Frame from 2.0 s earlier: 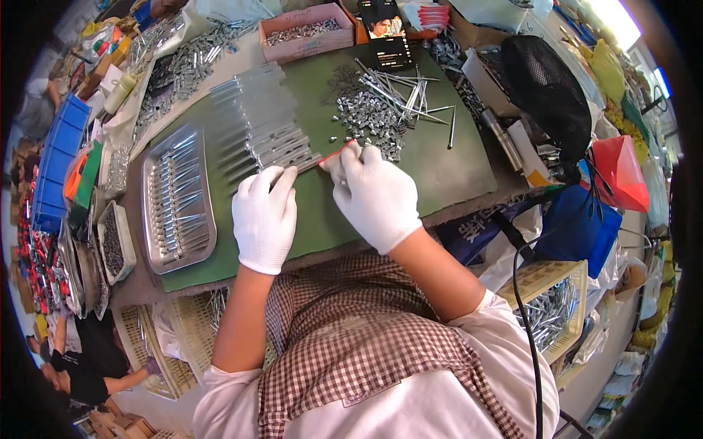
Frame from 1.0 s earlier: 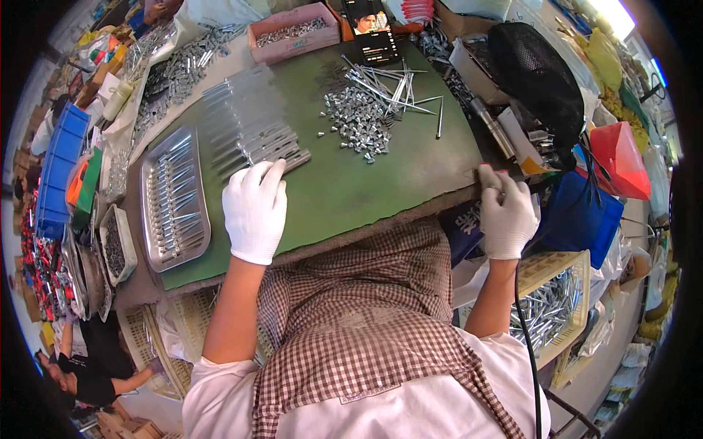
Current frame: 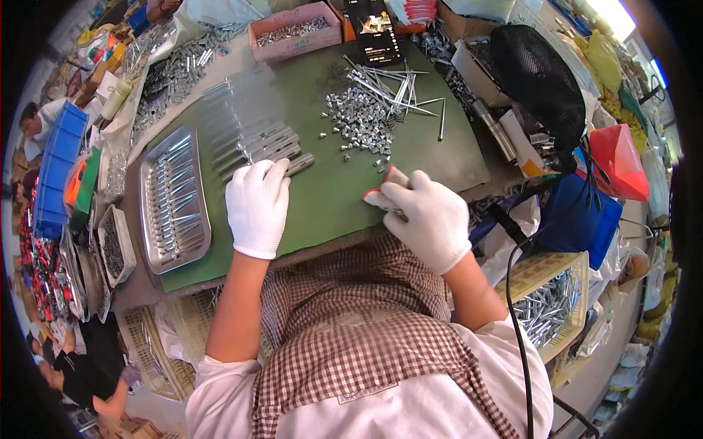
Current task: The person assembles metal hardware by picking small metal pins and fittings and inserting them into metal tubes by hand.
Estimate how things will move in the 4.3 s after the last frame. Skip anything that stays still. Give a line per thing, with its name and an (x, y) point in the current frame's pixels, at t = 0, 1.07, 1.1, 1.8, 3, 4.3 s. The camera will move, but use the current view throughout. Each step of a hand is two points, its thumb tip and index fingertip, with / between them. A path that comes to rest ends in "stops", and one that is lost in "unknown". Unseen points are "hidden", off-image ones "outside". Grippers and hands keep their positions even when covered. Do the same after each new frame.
white cloth glove with red fingertips: (387, 192) (470, 44) (468, 45) (474, 49) stops
small dark metal hand tool: hidden hidden hidden (351, 197) (374, 194) (372, 196)
metal tube with rod: (290, 167) (287, 178) (285, 178) (277, 205) (322, 214) (316, 220)
left hand: (284, 181)/(284, 166) (290, 185)/(284, 172) (288, 186)/(281, 172) (290, 208)/(287, 187) (320, 221)/(329, 202) (335, 216)/(338, 202)
right hand: (395, 209)/(392, 201) (484, 52)/(486, 43) (487, 54)/(489, 44) (344, 205)/(336, 192) (354, 207)/(352, 194) (360, 198)/(363, 187)

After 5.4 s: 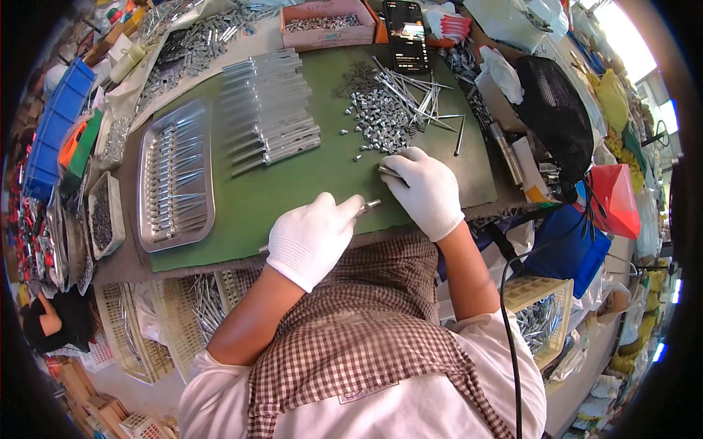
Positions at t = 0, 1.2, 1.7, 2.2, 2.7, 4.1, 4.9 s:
small dark metal hand tool: (391, 173) (388, 168) (385, 156) (394, 159) (404, 203) (423, 166) (426, 174)
left hand: (349, 219)/(353, 208) (347, 218)/(351, 207) (347, 218)/(351, 206) (347, 218)/(352, 206) (357, 214)/(360, 202) (359, 217)/(368, 200) (360, 213)/(356, 200)
right hand: (389, 175)/(388, 166) (383, 171)/(386, 165) (390, 166)/(393, 154) (398, 168)/(401, 157) (394, 204)/(392, 191) (438, 145)/(410, 172) (442, 154)/(419, 189)

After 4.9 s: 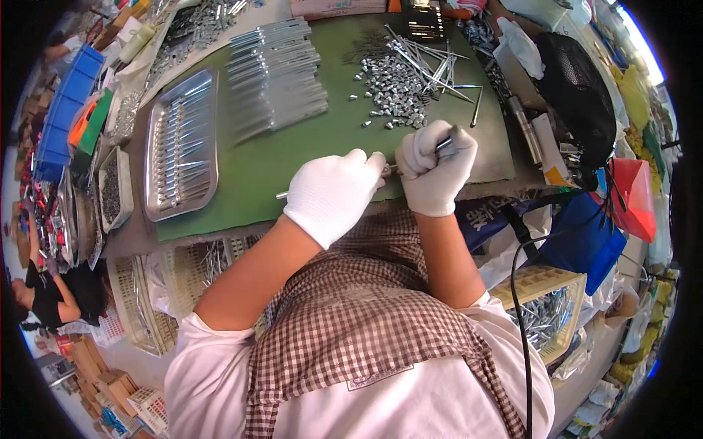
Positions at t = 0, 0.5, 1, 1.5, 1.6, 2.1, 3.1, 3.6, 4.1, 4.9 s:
small dark metal hand tool: (443, 144) (442, 156) (441, 167) (443, 146) (444, 146) (402, 154) (409, 157) (415, 160) (380, 89) (389, 175)
metal tube with rod: (283, 121) (283, 121) (290, 124) (296, 126) (294, 132) (331, 162) (341, 173) (339, 175) (339, 182) (337, 187)
left hand: (372, 182)/(368, 168) (222, 284)/(222, 259) (328, 133)/(329, 106) (311, 133)/(304, 120) (312, 135)/(305, 122) (350, 172)/(357, 140) (353, 176)/(367, 155) (356, 177)/(368, 160) (361, 181)/(367, 170) (362, 182)/(368, 171)
right hand: (461, 124)/(436, 159) (329, 231)/(315, 194) (416, 164)/(415, 156) (429, 153)/(418, 142) (427, 152)/(415, 138) (393, 159)/(377, 153) (395, 167)/(399, 152) (400, 163)/(401, 147) (386, 92)/(392, 87) (388, 177)/(390, 164)

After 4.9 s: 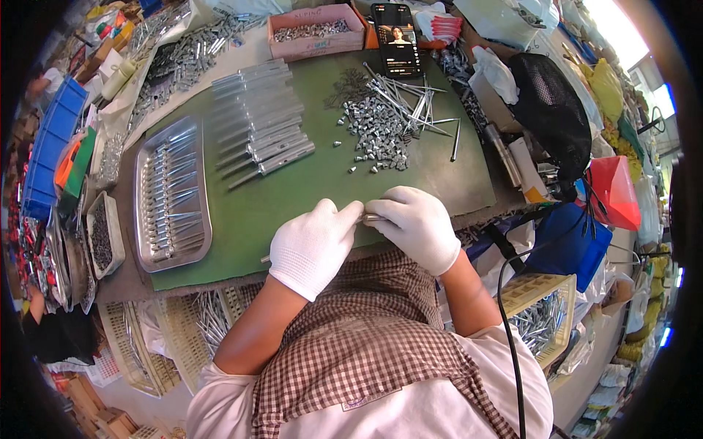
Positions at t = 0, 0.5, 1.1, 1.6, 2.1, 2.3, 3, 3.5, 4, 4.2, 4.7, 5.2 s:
small dark metal hand tool: (375, 217) (336, 135) (341, 133) (414, 180) (397, 215) (387, 217) (388, 220) (416, 175) (420, 195) (423, 185) (414, 181) (404, 177)
metal tube with rod: (326, 234) (330, 230) (329, 228) (329, 229) (329, 233) (327, 234) (327, 235) (326, 234) (339, 229) (269, 270) hidden hidden
metal tube with rod: (275, 164) (275, 164) (275, 164) (275, 164) (275, 164) (275, 164) (275, 164) (275, 164) (275, 164) (275, 164) (275, 164) (289, 182)
left hand: (349, 226)/(353, 214) (352, 222)/(356, 213) (351, 221)/(353, 211) (350, 225)/(354, 214) (354, 228)/(359, 213) (352, 231)/(359, 214) (351, 229)/(360, 213) (357, 229)/(363, 212) (366, 222)/(360, 204) (293, 259)/(288, 241) (275, 217)/(277, 189) (303, 180)/(296, 163)
right hand: (374, 219)/(374, 207) (338, 141)/(340, 132) (354, 134)/(352, 130) (408, 181)/(405, 168) (387, 217)/(383, 202) (381, 219)/(378, 207) (380, 220)/(379, 211) (430, 151)/(406, 186) (434, 168)/(408, 208) (443, 161)/(420, 198) (391, 176)/(375, 174) (386, 179)/(366, 166)

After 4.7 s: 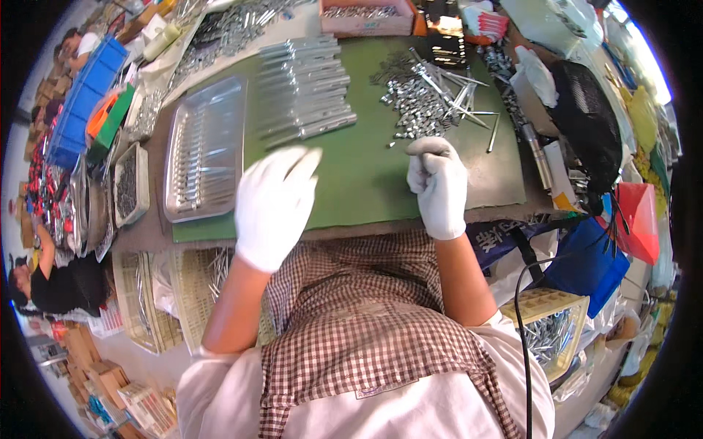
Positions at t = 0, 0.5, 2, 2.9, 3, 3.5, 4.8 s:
small dark metal hand tool: (448, 164) (439, 159) (435, 95) (436, 136) (426, 177) (433, 184) (442, 173)
metal tube with rod: (313, 130) (326, 150) (355, 199) (353, 200) (353, 200) (357, 205) (357, 206)
left hand: (309, 181)/(315, 154) (340, 151)/(335, 133) (374, 199)/(381, 188) (375, 198)/(381, 187) (376, 198)/(383, 187) (378, 203)/(384, 193) (378, 202)/(382, 194)
right hand: (426, 157)/(412, 152) (422, 159)/(403, 143) (434, 104)/(434, 98) (423, 144)/(428, 137) (411, 178)/(417, 169) (421, 178)/(423, 169) (434, 172)/(439, 167)

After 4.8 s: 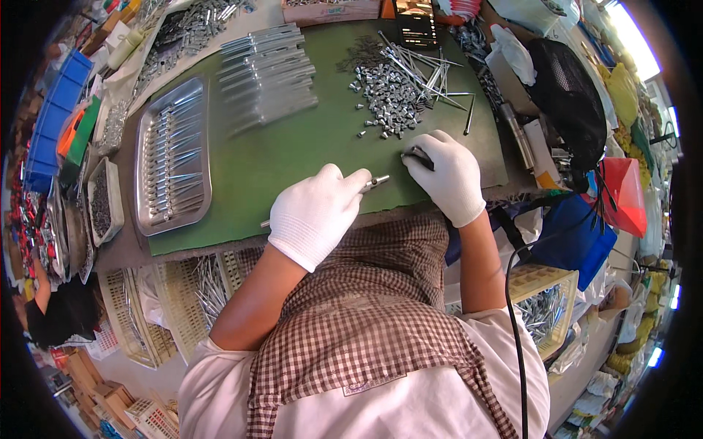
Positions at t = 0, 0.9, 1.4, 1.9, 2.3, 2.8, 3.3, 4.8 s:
small dark metal hand tool: (420, 158) (400, 169) (398, 174) (418, 162) (428, 155) (397, 141) (388, 155) (396, 87)
metal tube with rod: (332, 200) (327, 201) (326, 202) (335, 193) (202, 277) hidden hidden hidden
metal tube with rod: (277, 115) (277, 115) (277, 115) (277, 115) (277, 115) (278, 113) (303, 162) (326, 199)
left hand: (354, 194)/(358, 185) (357, 197)/(367, 178) (358, 200)/(362, 183) (366, 190)/(361, 178) (213, 267)/(209, 251) (297, 119)/(294, 105) (324, 167)/(326, 144) (349, 197)/(357, 184)
right hand: (411, 158)/(416, 152) (377, 172)/(381, 165) (411, 137)/(391, 179) (432, 139)/(406, 175) (442, 129)/(416, 163) (378, 149)/(364, 139) (379, 156)/(363, 146) (394, 88)/(392, 82)

